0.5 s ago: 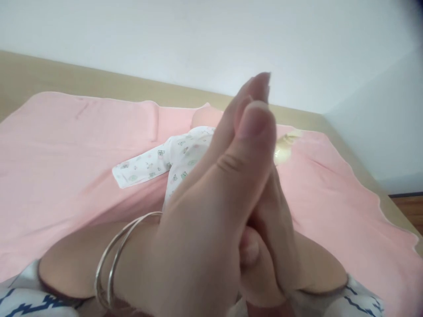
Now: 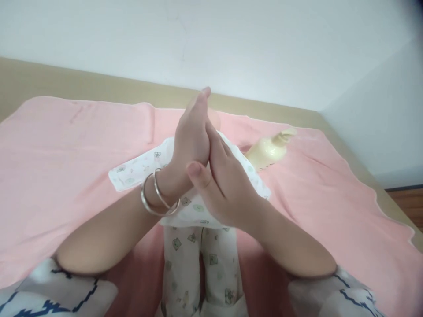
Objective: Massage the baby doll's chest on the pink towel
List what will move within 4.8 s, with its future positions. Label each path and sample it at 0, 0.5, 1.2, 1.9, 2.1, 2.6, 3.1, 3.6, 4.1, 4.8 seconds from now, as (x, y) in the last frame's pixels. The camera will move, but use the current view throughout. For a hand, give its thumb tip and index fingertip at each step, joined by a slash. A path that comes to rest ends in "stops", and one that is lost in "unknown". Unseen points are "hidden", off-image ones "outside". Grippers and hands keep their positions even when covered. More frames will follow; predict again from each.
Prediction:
left hand: (211, 106)/(212, 89) (202, 117)/(209, 108) (190, 146)/(198, 134) (190, 152)/(199, 143) (190, 153)/(198, 141) (189, 151)/(198, 143) (189, 151)/(198, 140) (184, 151)/(196, 139) (190, 150)/(200, 138) (200, 151)/(194, 137)
right hand: (187, 158)/(188, 115) (209, 138)/(191, 133) (197, 153)/(186, 141) (192, 179)/(194, 151) (196, 169)/(191, 145) (190, 181)/(194, 153) (198, 159)/(201, 136) (193, 171)/(187, 151) (198, 157)/(198, 136) (205, 163)/(208, 147)

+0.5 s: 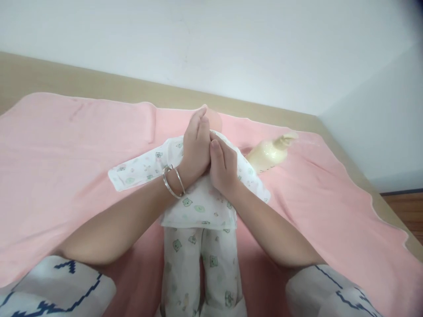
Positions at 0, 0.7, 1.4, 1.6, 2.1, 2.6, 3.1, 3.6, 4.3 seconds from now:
left hand: (206, 119)/(212, 111) (192, 147)/(201, 136) (192, 154)/(201, 144) (192, 154)/(200, 142) (191, 153)/(200, 144) (190, 152)/(200, 142) (186, 152)/(198, 141) (192, 152)/(202, 139) (201, 153)/(196, 138)
right hand: (213, 140)/(194, 135) (199, 154)/(188, 142) (193, 180)/(196, 153) (198, 170)/(193, 147) (191, 182)/(195, 154) (199, 160)/(202, 137) (194, 173)/(188, 152) (200, 159)/(200, 137) (207, 165)/(209, 148)

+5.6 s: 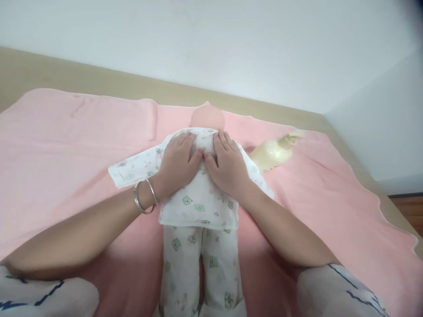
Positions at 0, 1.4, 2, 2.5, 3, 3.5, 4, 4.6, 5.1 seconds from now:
left hand: (199, 148)/(197, 136) (201, 153)/(197, 141) (202, 152)/(202, 140) (201, 154)/(201, 148) (202, 154)/(202, 144) (201, 151)/(199, 137) (200, 151)/(199, 137) (200, 152)/(198, 137) (201, 160)/(205, 147)
right hand: (208, 152)/(215, 134) (203, 162)/(217, 137) (208, 159)/(219, 151) (210, 154)/(215, 142) (210, 154)/(215, 144) (207, 161)/(205, 147) (209, 153)/(210, 135) stops

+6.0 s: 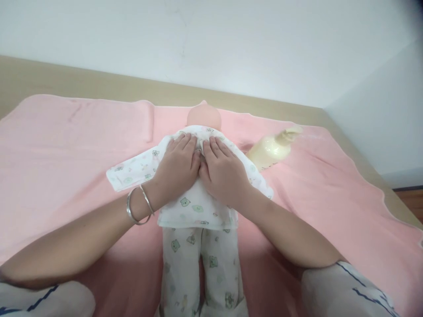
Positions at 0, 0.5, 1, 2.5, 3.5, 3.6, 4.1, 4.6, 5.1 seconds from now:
left hand: (198, 152)/(198, 140) (199, 155)/(204, 142) (198, 151)/(198, 137) (198, 150)/(199, 137) (201, 160)/(204, 145) (199, 159)/(203, 142) (199, 153)/(196, 138) (199, 162)/(204, 147) (199, 154)/(199, 140)

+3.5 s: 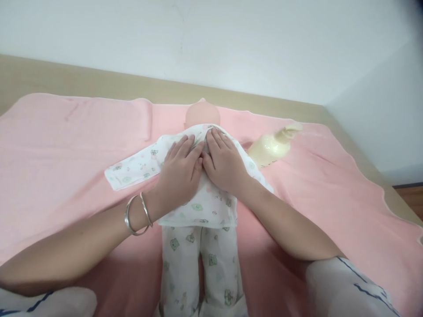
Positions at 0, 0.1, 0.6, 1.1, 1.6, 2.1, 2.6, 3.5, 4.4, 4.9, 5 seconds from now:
left hand: (199, 159)/(202, 143) (197, 158)/(201, 141) (197, 152)/(195, 136) (197, 160)/(202, 145) (197, 153)/(197, 139) (197, 153)/(197, 136) (196, 153)/(197, 139) (198, 154)/(193, 136) (197, 153)/(200, 143) (197, 153)/(196, 136) (197, 153)/(196, 136)
right hand: (206, 153)/(206, 133) (204, 153)/(206, 133) (202, 161)/(203, 143) (202, 155)/(202, 136) (204, 164)/(202, 145) (204, 156)/(201, 136) (203, 156)/(200, 136) (206, 160)/(204, 145) (205, 155)/(204, 140) (206, 154)/(203, 138) (206, 151)/(205, 133)

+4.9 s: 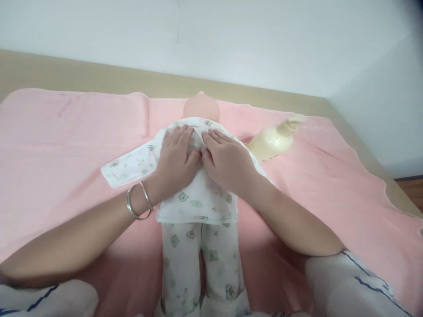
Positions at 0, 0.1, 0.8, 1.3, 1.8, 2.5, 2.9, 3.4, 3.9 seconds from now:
left hand: (195, 148)/(195, 131) (195, 148)/(195, 131) (196, 148)/(196, 132) (194, 144)/(200, 133) (195, 143)/(199, 134) (190, 144)/(197, 133) (191, 144)/(197, 133) (193, 146)/(197, 134) (208, 131)/(214, 112)
right hand: (205, 149)/(202, 133) (205, 146)/(204, 128) (207, 146)/(200, 125) (202, 152)/(191, 130) (201, 152)/(191, 132) (207, 150)/(191, 134) (207, 149)/(190, 136) (211, 146)/(195, 128) (375, 60)/(362, 12)

